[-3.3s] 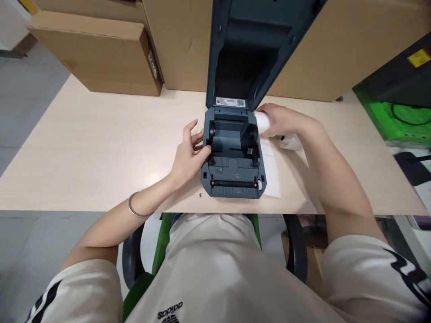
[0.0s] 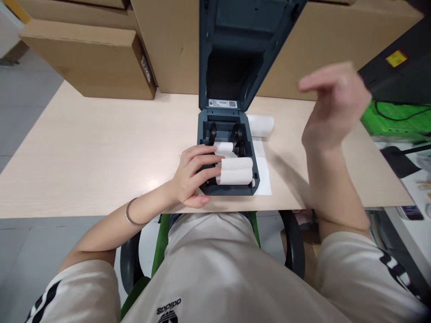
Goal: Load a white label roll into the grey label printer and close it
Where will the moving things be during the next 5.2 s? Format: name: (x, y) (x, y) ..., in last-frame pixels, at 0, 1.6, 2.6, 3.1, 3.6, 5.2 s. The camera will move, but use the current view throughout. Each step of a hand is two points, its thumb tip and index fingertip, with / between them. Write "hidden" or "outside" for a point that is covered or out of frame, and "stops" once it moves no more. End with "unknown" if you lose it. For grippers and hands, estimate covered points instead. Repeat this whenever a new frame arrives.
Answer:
grey label printer with hinged lid: (226, 133) (226, 137) (229, 148) (229, 145) (230, 146) (226, 135)
small white paper roll: (225, 151) hidden (227, 203) (228, 205) (224, 151) (224, 151)
right hand: (341, 78)/(299, 91) (304, 113)/(252, 101) (234, 229)/(230, 207) (223, 211)/(233, 216) (234, 192)/(232, 166) outside

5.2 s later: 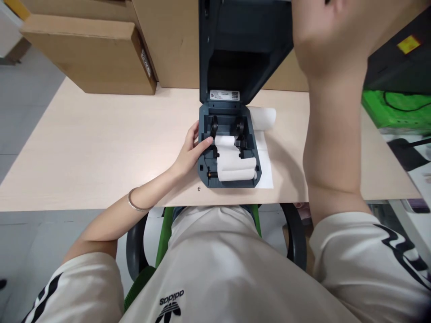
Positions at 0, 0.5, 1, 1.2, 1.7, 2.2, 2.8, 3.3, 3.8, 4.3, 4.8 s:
grey label printer with hinged lid: (228, 128) (228, 130) (228, 128) (227, 129) (226, 128) (226, 127) (226, 127) (226, 126) (227, 127) (226, 119) (227, 124)
large white label roll: (263, 118) (263, 118) (263, 118) (263, 118) (263, 118) (263, 118) (263, 118) (263, 118) (251, 121) (237, 123) (224, 130)
small white paper roll: (226, 144) (226, 144) (229, 130) (238, 127) (286, 135) (294, 131) (289, 115) stops
right hand: outside (227, 100)/(219, 100) (219, 145)/(216, 131) (227, 142)/(223, 125) (284, 132)/(284, 130) (279, 131)/(282, 104) (284, 25)/(268, 54) (266, 65)/(250, 64) unknown

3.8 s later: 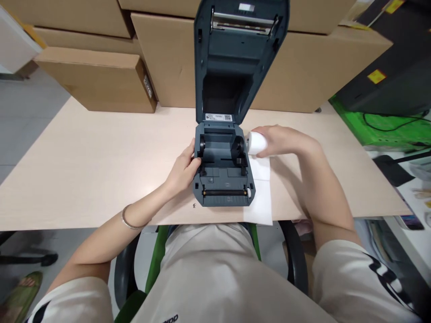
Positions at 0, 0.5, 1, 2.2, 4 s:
large white label roll: (245, 139) (230, 145) (219, 148) stops
left hand: (200, 158)/(204, 136) (200, 158)/(204, 135) (200, 159)/(205, 134) (213, 163)/(200, 131) (178, 138)/(199, 135)

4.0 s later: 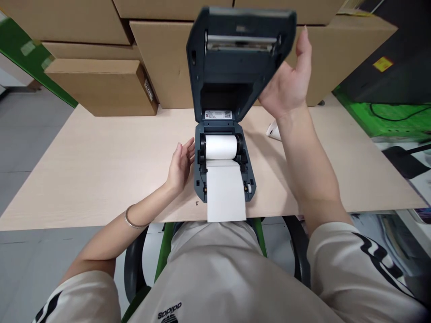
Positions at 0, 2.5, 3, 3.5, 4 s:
grey label printer with hinged lid: hidden (230, 149) (223, 143) stops
left hand: (179, 138)/(199, 135) (178, 138)/(196, 127) (208, 148)/(197, 123) (204, 156)/(198, 127) (201, 157)/(196, 128)

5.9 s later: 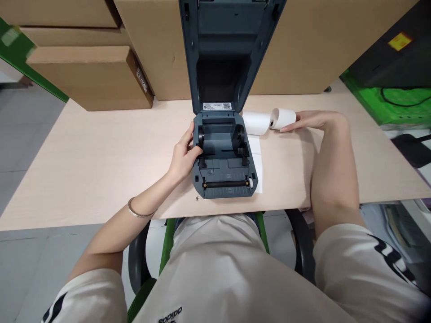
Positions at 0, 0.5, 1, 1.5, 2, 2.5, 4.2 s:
small white paper roll: (283, 118) (305, 97) (227, 138) (222, 155) stops
left hand: (199, 150)/(195, 120) (199, 150)/(195, 120) (202, 148)/(196, 120) (204, 146)/(198, 119) (206, 150)/(197, 119) (210, 148)/(196, 119) (212, 222)/(221, 233)
right hand: (273, 131)/(275, 125) (291, 111)/(284, 101) (219, 154)/(217, 145) (224, 173)/(219, 176) (230, 196)/(222, 194) (227, 210)/(219, 201) unknown

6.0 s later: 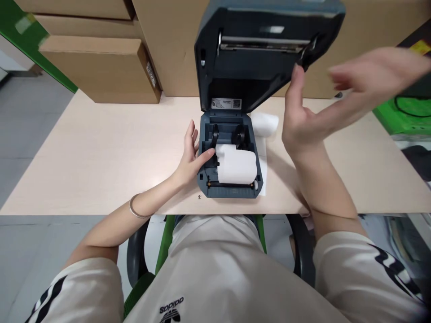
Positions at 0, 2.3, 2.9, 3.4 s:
large white label roll: (265, 125) (265, 125) (265, 125) (300, 140)
small white paper roll: (228, 153) (288, 139) (287, 133) (287, 133)
left hand: (209, 152)/(193, 118) (205, 149)/(207, 124) stops

